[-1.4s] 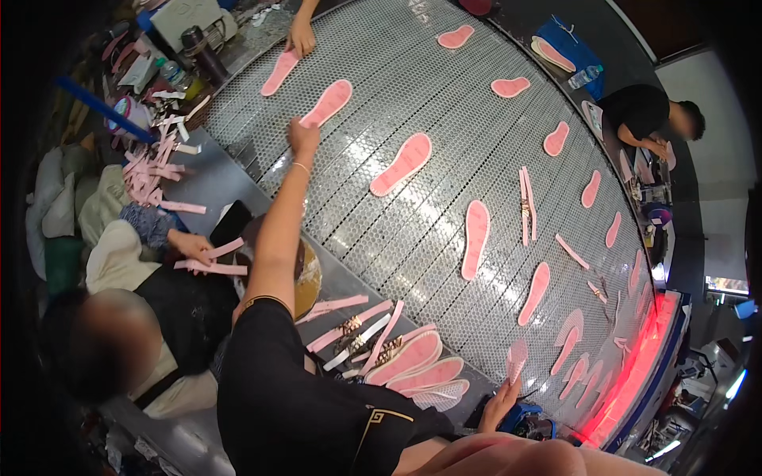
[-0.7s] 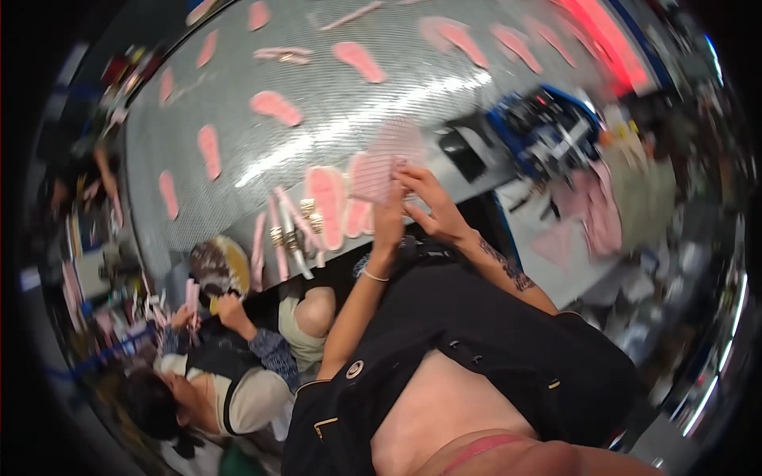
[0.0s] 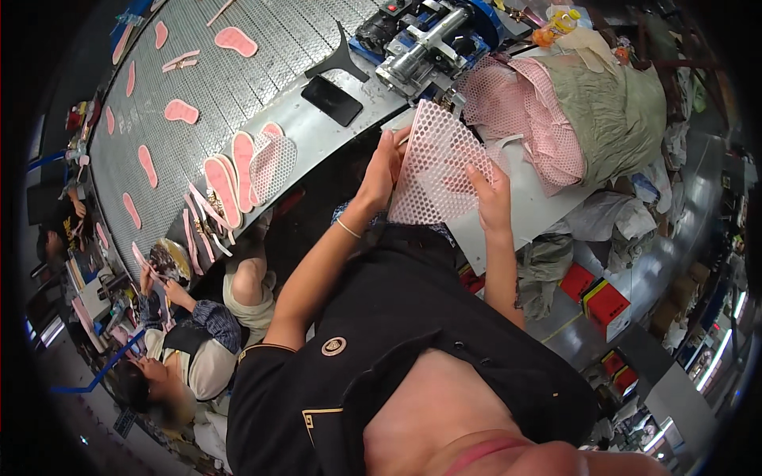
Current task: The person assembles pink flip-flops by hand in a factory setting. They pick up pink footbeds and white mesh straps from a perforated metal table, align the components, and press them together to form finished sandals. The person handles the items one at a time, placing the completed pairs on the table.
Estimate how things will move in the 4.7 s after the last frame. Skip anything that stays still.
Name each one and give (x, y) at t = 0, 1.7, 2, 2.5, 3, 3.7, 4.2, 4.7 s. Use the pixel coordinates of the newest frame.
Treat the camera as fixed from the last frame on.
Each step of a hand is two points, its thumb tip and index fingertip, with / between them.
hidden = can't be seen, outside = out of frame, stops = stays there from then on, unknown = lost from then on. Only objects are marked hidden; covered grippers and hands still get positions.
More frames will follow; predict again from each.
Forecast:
pink mesh upper: (436, 169) (415, 130) (382, 109) (370, 108) (308, 97) outside outside outside
pink footbed: (236, 42) (236, 42) (236, 42) (236, 42) (236, 42) (255, 21) (243, 72) (281, 18)
left hand: (400, 134)/(422, 129) (396, 86)/(396, 96) (368, 86)/(363, 86) (378, 132)/(387, 140) (329, 113)/(337, 121) (290, 24)/(263, 23) (263, 88)/(235, 88) (294, 38)/(261, 35)
right hand: (471, 166)/(464, 154) (442, 132)/(435, 137) (416, 109)/(410, 116) (418, 101)/(413, 109) (342, 116)/(322, 95) (312, 7)/(319, 9) (274, 12)/(283, 9) (352, 154)/(346, 145)

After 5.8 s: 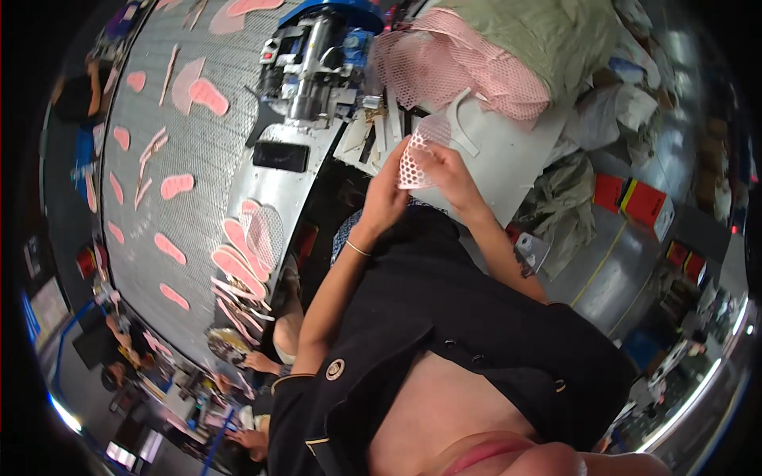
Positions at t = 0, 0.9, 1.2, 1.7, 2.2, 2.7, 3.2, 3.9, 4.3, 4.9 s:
pink mesh upper: (424, 152) (345, 156) (302, 150) (294, 147) (264, 185) (243, 121) (167, 137) (178, 125) stops
pink footbed: (177, 186) (177, 186) (177, 186) (177, 186) (177, 186) (166, 175) (181, 193) (200, 124) stops
left hand: (405, 179)/(406, 144) (311, 141)/(326, 142) (288, 155)/(295, 151) (313, 157)/(332, 159) (290, 173)/(291, 166) (195, 144)/(178, 165) (213, 191)/(198, 208) (210, 156)/(187, 167) (306, 204)/(277, 187) (386, 187)/(374, 153)
right hand: (418, 154)/(418, 149) (366, 145)/(363, 147) (330, 139)/(332, 145) (339, 124)/(341, 128) (294, 176)/(267, 169) (243, 130)/(247, 119) (171, 143)/(174, 135) (390, 169)/(392, 163) (448, 94)/(462, 79) (497, 96)/(486, 84)

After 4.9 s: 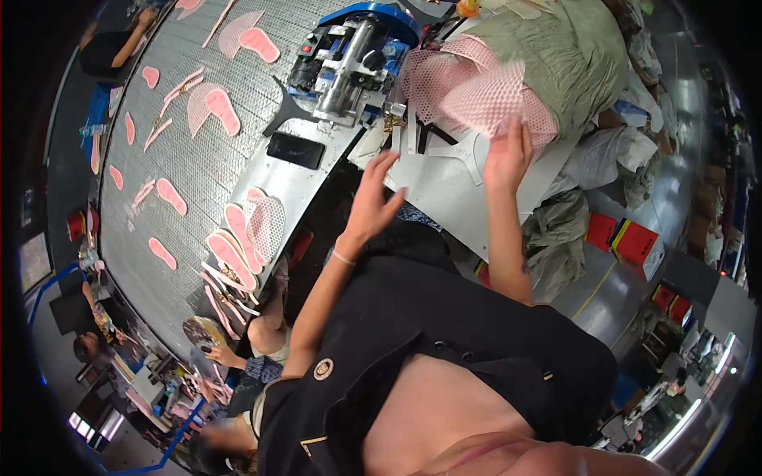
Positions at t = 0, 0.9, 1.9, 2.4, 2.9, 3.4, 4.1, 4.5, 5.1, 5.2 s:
pink mesh upper: (488, 100) (383, 163) (315, 144) (306, 162) (297, 158) (237, 123) (167, 129) (162, 137) (167, 129) (180, 124)
pink footbed: (171, 196) (171, 196) (171, 196) (171, 196) (171, 196) (171, 196) (193, 173) (193, 201) (196, 192) (202, 184)
left hand: (400, 189)/(395, 156) (361, 125)/(372, 136) (329, 147)/(353, 151) (312, 178)/(318, 170) (326, 186)/(292, 162) (242, 166)/(228, 160) (208, 185)/(189, 189) (203, 203)/(187, 216) (205, 190)/(185, 195) (205, 174)/(188, 171)
right hand: (515, 120)/(506, 109) (410, 157)/(404, 153) (373, 120)/(372, 119) (350, 176)/(347, 165) (300, 188)/(299, 166) (246, 113)/(240, 109) (174, 114)/(165, 120) (169, 122)/(163, 126) (174, 116)/(171, 117) (183, 123)/(186, 118)

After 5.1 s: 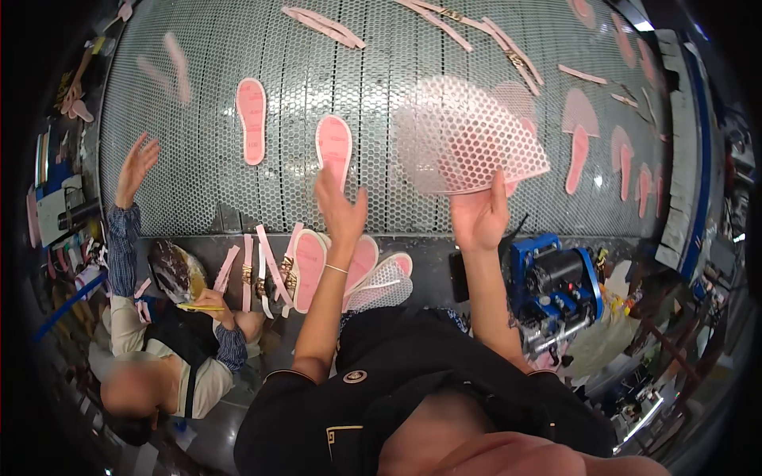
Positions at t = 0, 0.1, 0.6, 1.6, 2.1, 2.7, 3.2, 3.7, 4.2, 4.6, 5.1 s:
pink mesh upper: (464, 137) (486, 178) (488, 325) (495, 344) (503, 333) (481, 356) (492, 348) (488, 336) (492, 315) (506, 334) (489, 325)
pink footbed: (333, 152) (357, 156) stops
left hand: (365, 196)/(337, 166) (415, 231)/(398, 189) (464, 323)/(473, 316) (509, 327)/(502, 331) (492, 346)/(490, 344) (485, 353)/(481, 351) (500, 348)/(500, 337) (487, 339)/(487, 332) (491, 335)/(494, 328) (505, 346)/(511, 336) (467, 344)/(473, 335)
right hand: (503, 176)/(488, 145) (502, 214)/(493, 183) (494, 346)/(518, 340) (505, 358)/(507, 354) (507, 349)/(510, 338) (496, 362)/(501, 350) (500, 361)/(504, 352) (508, 344)/(509, 339) (520, 342)/(520, 335) (522, 356)/(524, 349) (502, 361)/(502, 356)

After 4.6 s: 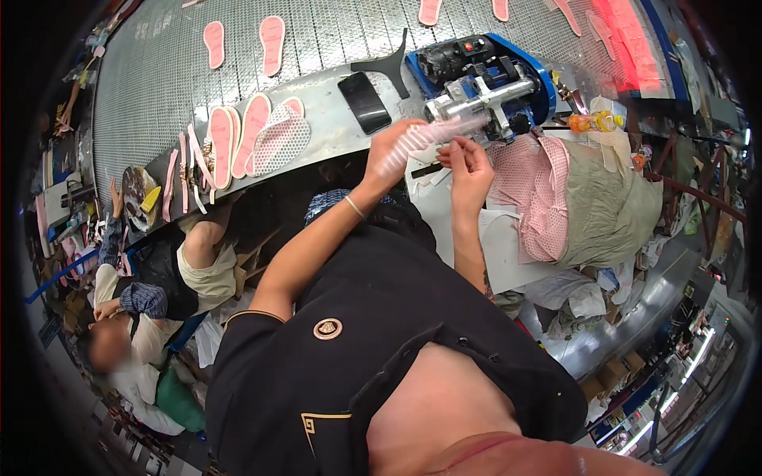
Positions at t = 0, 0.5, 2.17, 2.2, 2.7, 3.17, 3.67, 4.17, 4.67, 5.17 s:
pink mesh upper: (426, 138) (362, 91) (367, 4) stops
pink footbed: (272, 45) (272, 45) (331, 33) (337, 32) (381, 34) stops
stack of cream mesh uppers: hidden hidden (469, 276) (469, 276) (457, 281) (461, 260) (530, 303) hidden hidden hidden
stack of cream mesh uppers: hidden hidden (467, 238) (467, 238) (467, 238) (443, 218) (451, 220) (454, 227) (519, 286) (612, 156)
left hand: (418, 137)/(426, 128) (340, 122)/(343, 108) (332, 65)/(311, 40) (334, 72)/(316, 44) (364, 152)/(380, 131) (411, 230)/(432, 228) (429, 221)/(450, 214) (431, 224)/(453, 208) (428, 211)/(443, 205) (427, 216)/(446, 211)
right hand: (454, 150)/(456, 144) (410, 145)/(410, 141) (425, 213)/(431, 210) (434, 227)/(442, 227) (455, 275)/(457, 302) (451, 253)/(445, 254) (515, 303)/(518, 300) (454, 237)/(457, 234) (529, 294)/(534, 291) unknown

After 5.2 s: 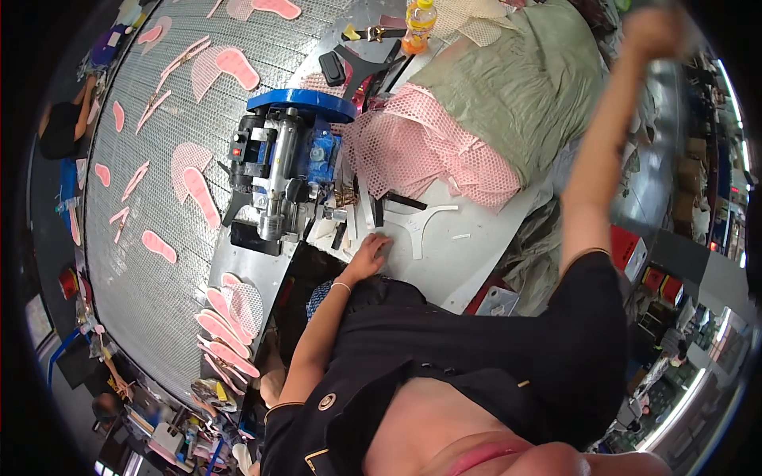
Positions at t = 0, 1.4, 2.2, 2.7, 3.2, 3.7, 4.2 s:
pink mesh upper: hidden hidden (335, 280) (339, 261) (287, 244) (278, 241) (233, 270)
left hand: (380, 258)/(391, 239) (358, 278)/(364, 259) (328, 268)/(342, 258) (315, 235)/(328, 240) (276, 245)/(281, 240) (294, 249)/(317, 251) (253, 277)/(248, 266)

